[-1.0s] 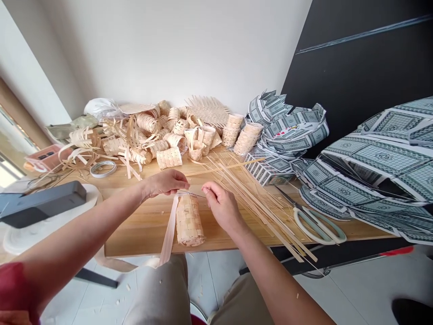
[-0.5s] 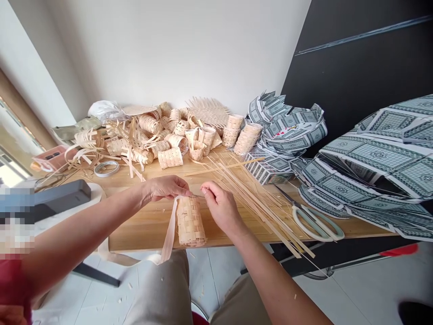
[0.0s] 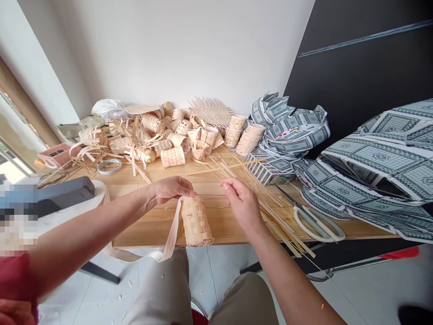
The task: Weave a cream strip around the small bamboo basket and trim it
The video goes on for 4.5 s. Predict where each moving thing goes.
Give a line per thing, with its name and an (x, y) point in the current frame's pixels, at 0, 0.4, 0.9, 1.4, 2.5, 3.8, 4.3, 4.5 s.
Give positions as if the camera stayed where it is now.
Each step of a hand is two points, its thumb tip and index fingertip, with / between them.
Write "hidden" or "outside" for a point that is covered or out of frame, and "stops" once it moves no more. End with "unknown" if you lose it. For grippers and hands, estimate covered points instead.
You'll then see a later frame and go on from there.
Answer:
small woven bamboo basket: (196, 221) (197, 219) (207, 213) (209, 212) (205, 214) (204, 216) (202, 219) (201, 220)
long cream strip: (170, 238) (171, 238) (178, 234) (178, 233) (178, 231) (177, 232) (175, 237) (174, 239)
thin thread: (210, 195) (223, 194) (231, 180) (219, 160) (197, 184) (200, 188) (196, 191) (197, 193)
left hand: (201, 197)/(190, 196) (202, 195)/(190, 195) (196, 189)/(205, 185) (196, 188)/(209, 180) (192, 187)/(194, 180) (191, 187)/(184, 184) (192, 187)/(186, 182) (190, 185)/(192, 180)
right hand: (225, 184)/(220, 188) (255, 185)/(250, 188) (251, 154)/(249, 155) (238, 139)/(235, 139) (201, 184)/(202, 186) (209, 179)/(207, 184) (205, 184)/(201, 189) (203, 186)/(198, 191)

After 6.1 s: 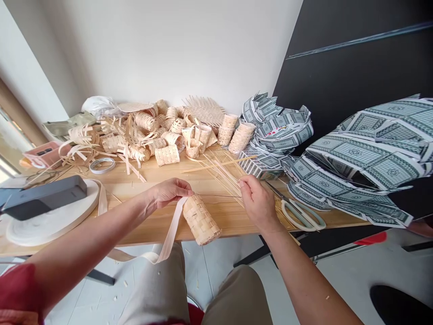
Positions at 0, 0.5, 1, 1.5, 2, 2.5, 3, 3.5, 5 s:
small woven bamboo basket: (200, 220) (210, 213) (199, 211) (197, 212) (197, 205) (197, 207) (196, 208) (193, 208) (184, 210)
white-handled scissors: (294, 209) (294, 209) (294, 209) (292, 206) (314, 231) (220, 204) (215, 201) (215, 200) hidden
long cream strip: (168, 240) (174, 233) (171, 236) (170, 236) (170, 233) (171, 233) (171, 232) (170, 235) (168, 238)
thin thread: (218, 196) (217, 194) (190, 181) (184, 179) (190, 177) (192, 177) (193, 177) (192, 174) (206, 180)
left hand: (198, 196)/(190, 195) (208, 179)/(209, 200) (196, 178)/(192, 183) (182, 177)/(180, 181) (186, 174)/(186, 176) (183, 178)/(186, 179) (183, 178)/(186, 178) (181, 175)/(185, 175) (210, 171)/(218, 161)
right hand: (241, 183)/(239, 187) (240, 168)/(237, 175) (248, 212)/(239, 213) (302, 215)/(299, 208) (300, 242)/(291, 219) (225, 206)/(218, 201) (219, 203)/(216, 198) (220, 201)/(218, 199) unknown

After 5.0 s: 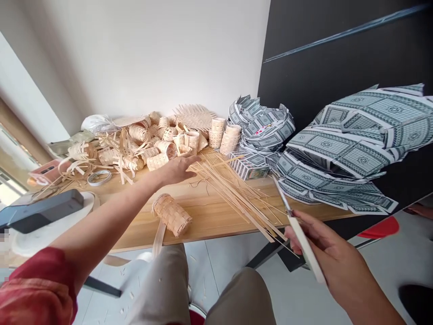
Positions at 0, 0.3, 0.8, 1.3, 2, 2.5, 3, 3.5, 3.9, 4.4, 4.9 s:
small woven bamboo basket: (173, 215) (172, 215) (192, 215) (188, 216) (184, 212) (177, 215) (186, 218) (185, 209) (190, 213) stops
white-handled scissors: hidden (281, 239) (209, 209) (200, 220) (171, 230) (159, 220) (188, 205) (203, 261) (199, 282) (196, 287) (195, 287)
long cream strip: (158, 242) (158, 242) (87, 255) (91, 263) stops
left hand: (194, 176)/(202, 165) (164, 194)/(161, 201) (194, 217)/(189, 220) (177, 221)/(178, 211) (180, 225)/(176, 226) (172, 226)/(169, 230) (177, 225)/(175, 230) (172, 212)/(169, 218) (174, 214)/(170, 216) (176, 222)/(173, 220) (173, 224)/(178, 222)

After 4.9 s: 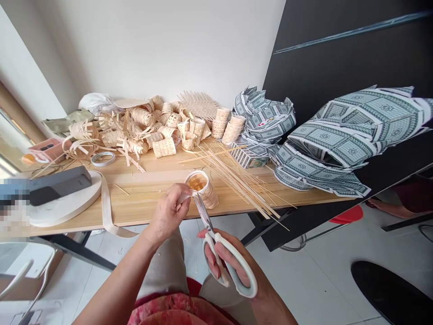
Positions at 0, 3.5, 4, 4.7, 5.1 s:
small woven bamboo basket: (202, 190) (204, 192) (204, 192) (210, 195) (209, 195)
white-handled scissors: (215, 242) hidden hidden (214, 241) (210, 234)
left hand: (186, 198)/(192, 197) (185, 204)/(193, 201) (185, 201)/(192, 200) (189, 206)/(196, 206) (188, 203)/(194, 204)

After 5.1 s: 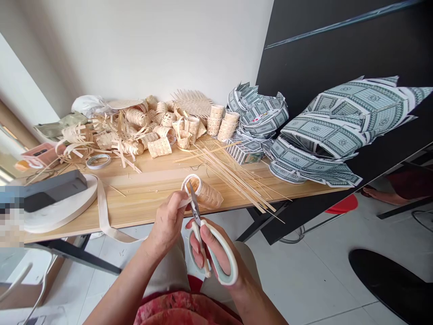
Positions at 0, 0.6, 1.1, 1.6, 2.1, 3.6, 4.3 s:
small woven bamboo basket: (204, 192) (195, 189) (188, 183) (188, 183) (207, 186) (192, 204) (182, 189)
white-handled scissors: (202, 231) (235, 231) (271, 183) (275, 193) stops
left hand: (183, 202)/(189, 202) (176, 195)/(177, 192) (170, 191)/(176, 188) (175, 196)/(183, 194) (158, 237)/(162, 239) (179, 195)/(193, 184) (188, 202)/(175, 176)
right hand: (202, 222)/(190, 231) (226, 232)/(222, 218) (275, 186)/(272, 187) (213, 189)/(199, 173) (216, 185)/(221, 189) (209, 189)/(201, 185) (196, 201)/(198, 197)

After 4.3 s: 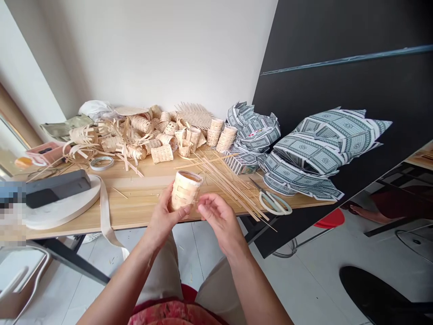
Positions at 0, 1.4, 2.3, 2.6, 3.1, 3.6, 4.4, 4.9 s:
small woven bamboo basket: (185, 192) (182, 197) (182, 200) (182, 201) (178, 199) (180, 200) (181, 199) (196, 204)
white-handled scissors: (269, 199) (259, 224) (209, 214) (208, 213) (217, 213) (211, 212) (232, 216) (223, 201)
left hand: (190, 205)/(179, 181) (171, 189)/(184, 193) (172, 193)/(188, 193) (171, 195)/(188, 193) (168, 192)/(181, 192) (169, 194)/(185, 194) (176, 196)/(173, 182) (193, 209)/(185, 183)
right hand: (198, 203)/(199, 201) (246, 222)/(248, 204) (210, 217)/(202, 197) (208, 215)/(202, 199) (213, 214)/(210, 199) (211, 214)/(205, 200) (219, 216)/(217, 204) (206, 201)/(208, 191)

